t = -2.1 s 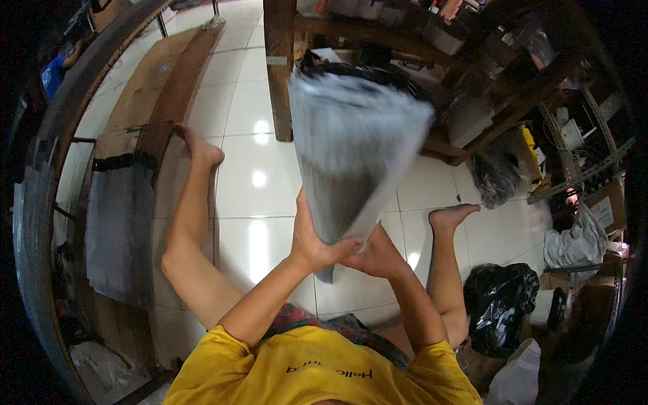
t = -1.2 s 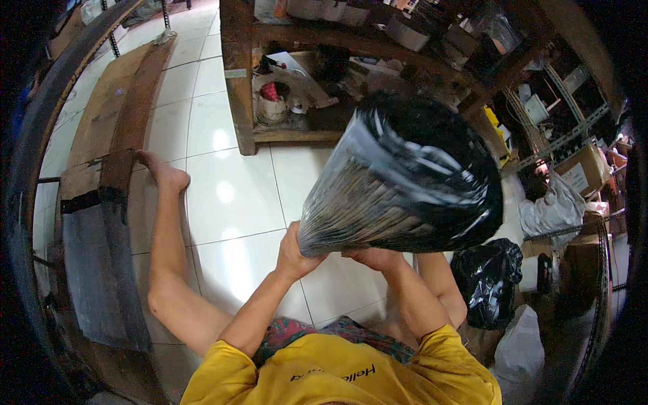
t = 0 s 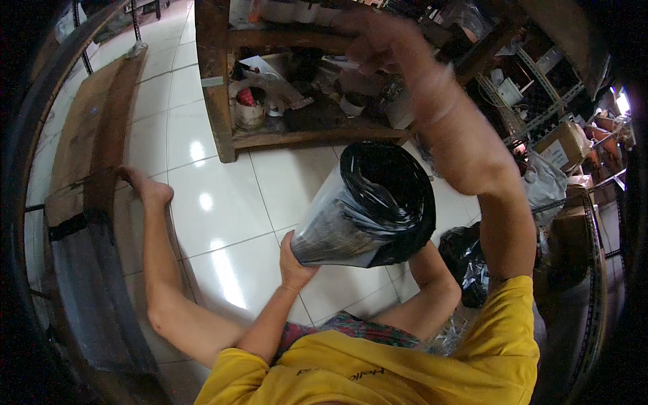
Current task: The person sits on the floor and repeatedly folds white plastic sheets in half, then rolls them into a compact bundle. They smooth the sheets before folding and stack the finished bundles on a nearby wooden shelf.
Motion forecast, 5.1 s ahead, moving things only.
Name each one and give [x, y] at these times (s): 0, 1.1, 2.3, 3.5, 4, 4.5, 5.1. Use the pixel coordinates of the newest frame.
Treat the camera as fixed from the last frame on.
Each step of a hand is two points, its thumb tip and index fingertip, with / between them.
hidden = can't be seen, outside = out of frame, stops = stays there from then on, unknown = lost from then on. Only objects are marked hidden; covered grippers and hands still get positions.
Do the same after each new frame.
stack of white plastic mailer bags with black strip: [362, 215] [355, 208] [363, 203] [346, 217] [366, 198] [339, 174] [316, 221]
left hand: [321, 258]/[292, 230] [319, 258]/[295, 227] [329, 258]/[302, 223] [325, 257]/[303, 223] [325, 254]/[305, 223] [319, 248]/[299, 230] [317, 261]/[300, 251]
right hand: [335, 157]/[310, 80] [321, 165]/[314, 101] [324, 133]/[313, 62] [393, 189]/[365, 79] [352, 150]/[343, 80] [359, 209]/[357, 191] [315, 237]/[317, 232]

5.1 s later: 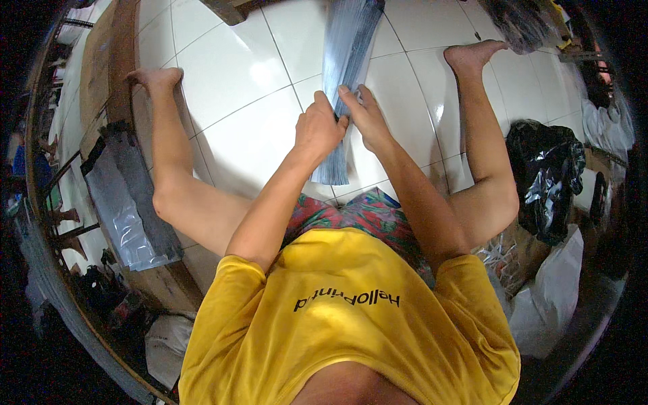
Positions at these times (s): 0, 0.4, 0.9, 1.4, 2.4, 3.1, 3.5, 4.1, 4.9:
stack of white plastic mailer bags with black strip: [344, 71] [353, 77] [365, 92] [347, 96] [352, 93] [355, 88] stops
left hand: [345, 120]/[323, 108] [367, 122]/[338, 90] [358, 133]/[346, 102] [307, 103]/[283, 82] [290, 112]/[279, 108] [293, 113]/[286, 106] [289, 118]/[285, 113] [294, 132]/[292, 132] [296, 133]/[290, 136]
right hand: [339, 89]/[350, 86] [347, 91]/[370, 82] [381, 113]/[384, 111] [377, 111]/[381, 110] [419, 95]/[420, 91] [430, 96]/[428, 91] [428, 96]/[425, 90] [429, 106]/[427, 101] [426, 100]/[427, 102]

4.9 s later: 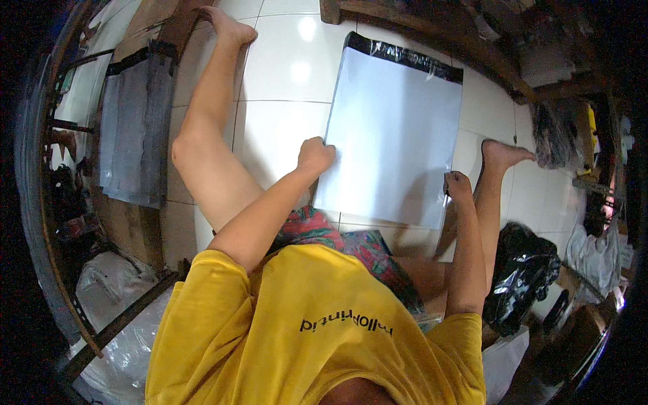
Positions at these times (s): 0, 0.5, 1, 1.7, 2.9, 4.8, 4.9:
left hand: [329, 149]/[321, 148] [347, 92]/[339, 93] [348, 89]/[340, 91] [324, 164]/[315, 165] [315, 201]/[320, 165] [341, 221]/[349, 228] [340, 221]/[348, 228]
right hand: [447, 173]/[447, 175] [457, 125]/[456, 128] [456, 129]/[458, 132] [433, 185]/[439, 189] [427, 214]/[429, 208] [394, 57]/[398, 58] [395, 58]/[398, 59]

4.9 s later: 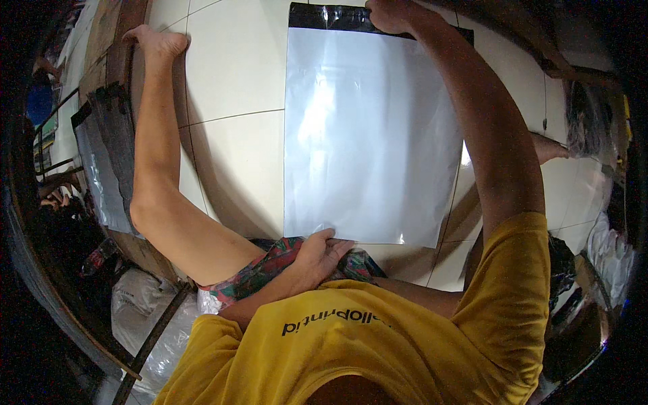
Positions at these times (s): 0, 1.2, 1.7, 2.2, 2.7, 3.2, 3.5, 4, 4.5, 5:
stack of white plastic mailer bags with black strip: [370, 127] [379, 124] [379, 128] [375, 132] [383, 126] [376, 132] [379, 129] [387, 123] [391, 117] [388, 110]
left hand: [329, 229]/[340, 233] [342, 229]/[362, 201] [339, 230]/[350, 204] [327, 229]/[340, 195] [323, 221]/[336, 192] [319, 226]/[333, 193] [324, 234]/[335, 192] [351, 231]/[376, 207] [350, 238]/[377, 214] [355, 238]/[379, 213]
right hand: [379, 19]/[385, 19] [383, 161]/[375, 137] [329, 207]/[345, 173] [397, 215]/[415, 185] [312, 217]/[324, 178] [405, 225]/[417, 197] [406, 222]/[418, 195] [412, 215]/[418, 193] [322, 144]/[321, 137] [309, 158]/[292, 132]

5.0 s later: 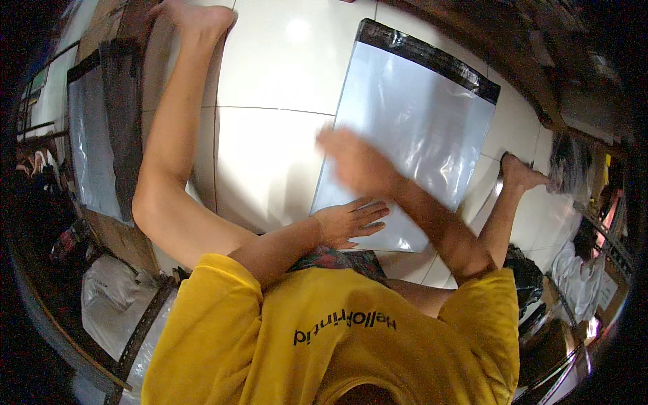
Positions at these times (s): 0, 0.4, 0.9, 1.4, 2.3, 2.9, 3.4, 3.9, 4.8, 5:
stack of white plastic mailer bags with black strip: [410, 137] [408, 134] [409, 145] [397, 142] [394, 145] [397, 138] [403, 144] [407, 141] [404, 140] [399, 136]
left hand: [356, 248]/[381, 227] [354, 250]/[383, 227] [350, 246]/[381, 226] [348, 241]/[373, 220] [338, 238]/[362, 214] [411, 233]/[436, 216] [452, 166]/[473, 144] [466, 139]/[484, 125] [463, 123]/[470, 111] [430, 210]/[440, 198]
right hand: [332, 170]/[320, 142] [336, 185]/[315, 148] [343, 97]/[337, 58] [403, 205]/[438, 201] [387, 211]/[425, 201] [381, 214]/[414, 198] [380, 218]/[413, 205] [381, 216]/[417, 202] stops

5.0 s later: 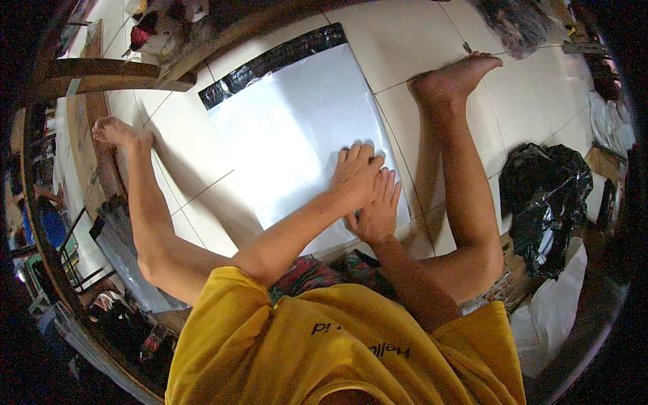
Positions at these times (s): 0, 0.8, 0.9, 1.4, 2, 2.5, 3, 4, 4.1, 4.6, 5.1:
stack of white plastic mailer bags with black strip: [302, 138] [300, 139] [301, 141] [303, 141] [305, 146] [305, 147] [306, 149] [308, 152] [309, 150] [311, 144] [314, 141]
left hand: [379, 175]/[382, 157] [370, 183]/[372, 161] [365, 172]/[367, 151] [328, 86]/[328, 67] [305, 90]/[310, 72] [353, 231]/[348, 200] [351, 238]/[354, 214] [357, 244]/[372, 229] [358, 242]/[371, 226] [359, 241]/[373, 224] [367, 237]/[377, 217]
right hand: [345, 206]/[370, 174] [343, 205]/[368, 173] [343, 206]/[368, 174] [343, 205]/[368, 172] [345, 206]/[369, 173] [354, 201]/[370, 171] [356, 197]/[370, 169] [294, 111]/[288, 100] [287, 93]/[281, 83] [301, 166]/[292, 153] [294, 178]/[287, 169]

